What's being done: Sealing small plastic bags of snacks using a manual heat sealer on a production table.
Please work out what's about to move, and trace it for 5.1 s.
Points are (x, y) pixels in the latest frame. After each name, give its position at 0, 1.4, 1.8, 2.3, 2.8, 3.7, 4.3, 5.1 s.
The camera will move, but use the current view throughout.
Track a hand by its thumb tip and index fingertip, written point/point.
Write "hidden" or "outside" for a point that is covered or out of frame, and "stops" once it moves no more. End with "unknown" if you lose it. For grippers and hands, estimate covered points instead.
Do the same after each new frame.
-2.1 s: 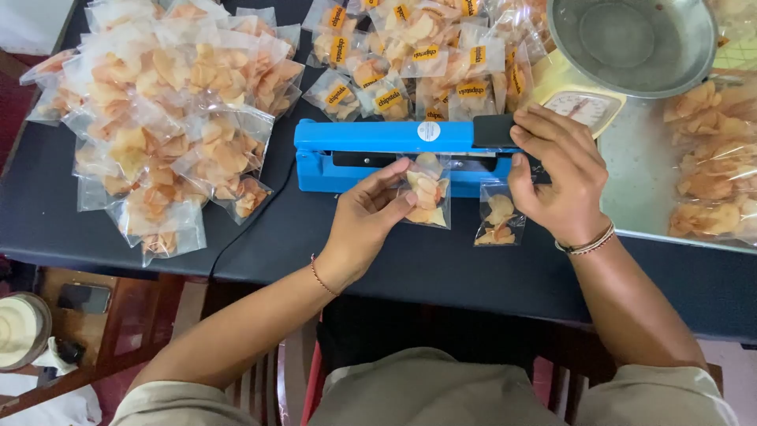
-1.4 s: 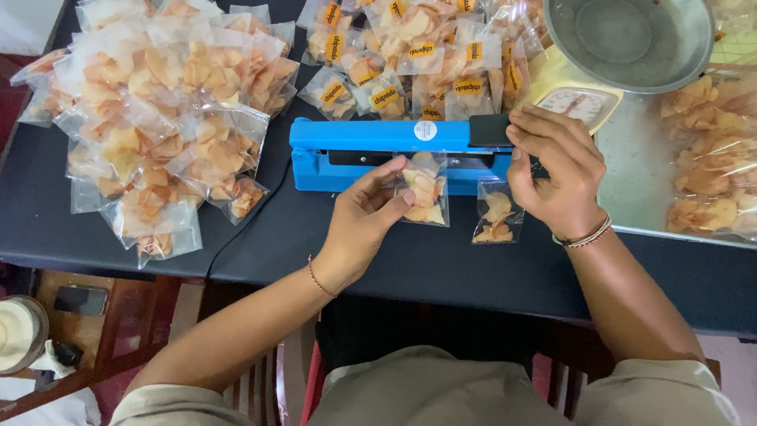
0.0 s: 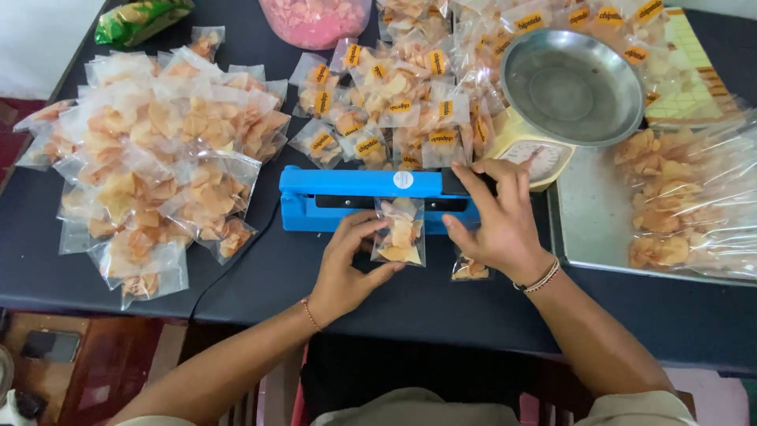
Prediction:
right hand: (447, 211)/(452, 169) (437, 159)/(434, 165) (428, 161)/(422, 163) (422, 157)/(420, 170) (426, 154)/(427, 180) (424, 143)/(424, 142) (460, 147)/(450, 129) (459, 151)/(457, 153)

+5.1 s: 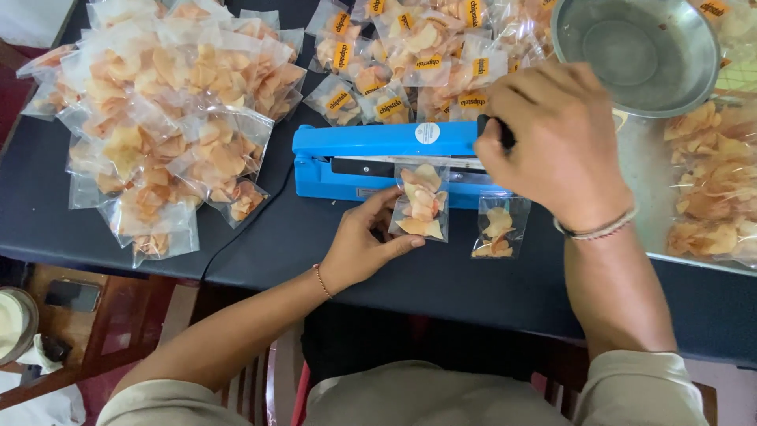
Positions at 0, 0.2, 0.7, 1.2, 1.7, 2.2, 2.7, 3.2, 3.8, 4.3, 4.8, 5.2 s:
left hand: (420, 244)/(404, 187) (420, 242)/(405, 185) (418, 239)/(398, 183) (415, 237)/(391, 177) stops
right hand: (499, 116)/(497, 119) (494, 128)/(499, 135) (473, 137)/(464, 132) (449, 135)/(455, 128) (449, 135)/(453, 128) (450, 134)/(452, 121) (509, 124)/(501, 100) (506, 129)/(504, 104) (501, 138)/(498, 105) (500, 140)/(498, 107) (501, 140)/(498, 108) (512, 141)/(514, 108)

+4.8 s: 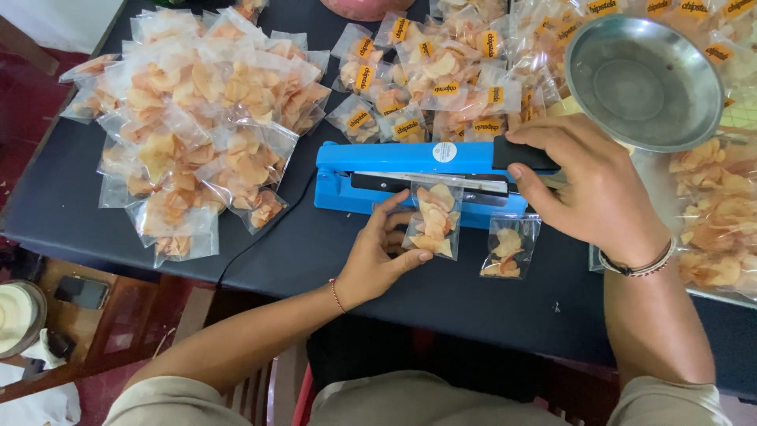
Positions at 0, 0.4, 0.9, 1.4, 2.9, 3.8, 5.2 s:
right hand: (514, 166)/(513, 137) (524, 168)/(527, 139) (467, 217)/(476, 242) (460, 199)/(464, 216) (458, 210)/(464, 211) (460, 211)/(453, 221) (457, 212)/(453, 190)

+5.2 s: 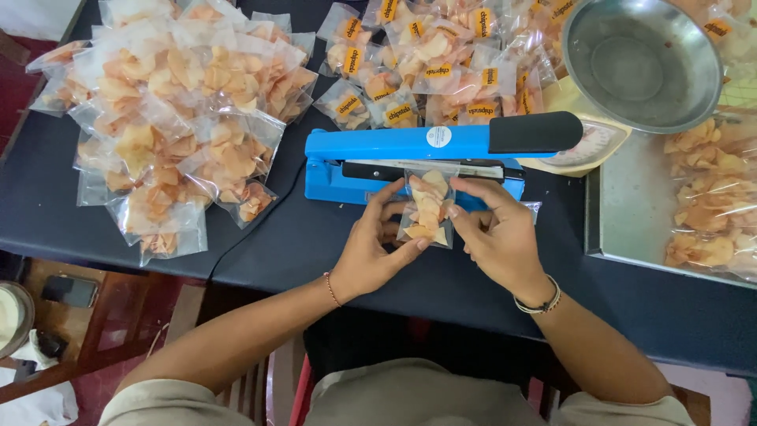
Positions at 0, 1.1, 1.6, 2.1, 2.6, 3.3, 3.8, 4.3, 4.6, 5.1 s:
small clear bag of chips: (427, 207) (422, 207) (414, 208) (424, 219) (428, 239) (428, 241) (429, 240) (426, 241) (421, 237) (423, 230)
left hand: (423, 242)/(400, 179) (418, 239)/(397, 179) (410, 229)/(398, 177) (417, 237)/(405, 191) (430, 256)/(433, 219) (429, 252)/(440, 223) (429, 253)/(440, 224) (432, 254)/(443, 230) (428, 249)/(439, 223) (424, 243)/(431, 217)
right hand: (452, 199)/(448, 176) (440, 232)/(445, 183) (432, 255)/(431, 196) (463, 224)/(455, 215) (448, 227)/(450, 205) (452, 228)/(449, 217) (454, 224)/(450, 224) (447, 227)/(441, 228) (446, 225)/(445, 211) (455, 216)/(452, 199)

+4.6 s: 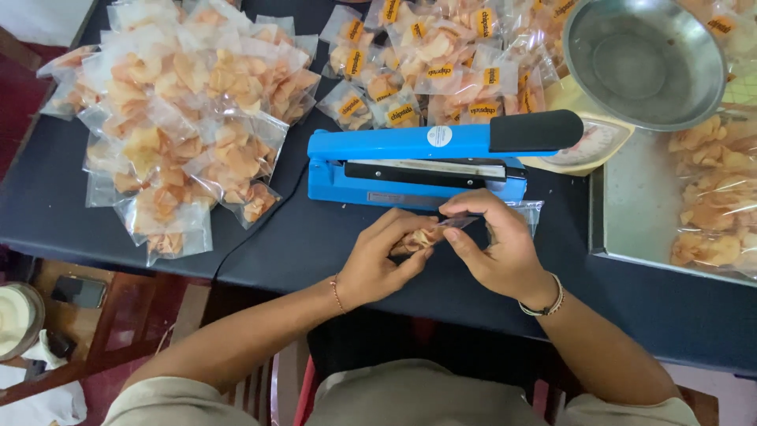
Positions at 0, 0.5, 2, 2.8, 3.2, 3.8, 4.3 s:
small clear bag of chips: (423, 235) (424, 229) (421, 227) (425, 235) (428, 238) (490, 244) (508, 245)
left hand: (430, 247)/(441, 222) (426, 242)/(433, 215) (413, 235)/(419, 214) (425, 247)/(427, 225) (431, 249)/(431, 230) (436, 258)/(435, 226) (436, 244)/(432, 249)
right hand: (448, 224)/(447, 210) (457, 215)/(454, 198) (454, 221)/(460, 194) (449, 226)/(451, 200) (451, 231)/(449, 201) (513, 216)/(507, 203) (526, 210)/(514, 201)

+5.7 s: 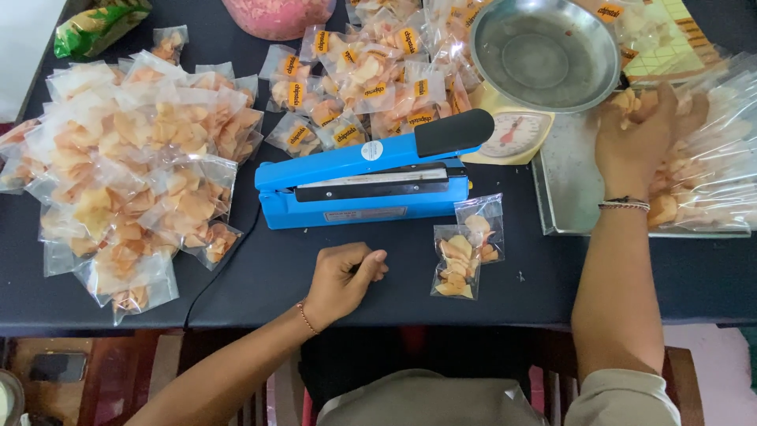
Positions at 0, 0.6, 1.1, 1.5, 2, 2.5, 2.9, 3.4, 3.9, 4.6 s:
small clear bag of chips: (645, 104) (636, 105) (636, 105) (637, 105) (616, 166) (387, 259) (380, 244) (381, 245) (383, 247) (378, 232)
left hand: (382, 253)/(377, 281) (383, 253)/(381, 278) (383, 253)/(380, 281) (382, 255)/(381, 280) (374, 254)/(384, 246) (376, 249)/(381, 234) (366, 232)/(374, 237) (369, 238)/(374, 235) (388, 276)/(348, 241) (375, 247)/(367, 223)
right hand: (617, 106)/(661, 82) (598, 101)/(658, 80) (605, 106)/(648, 81) (613, 107)/(639, 85) (674, 154)/(682, 143) (418, 281)/(399, 237) (421, 246)/(403, 215) (412, 237)/(405, 221) (414, 233)/(413, 216) (408, 236)/(394, 221)

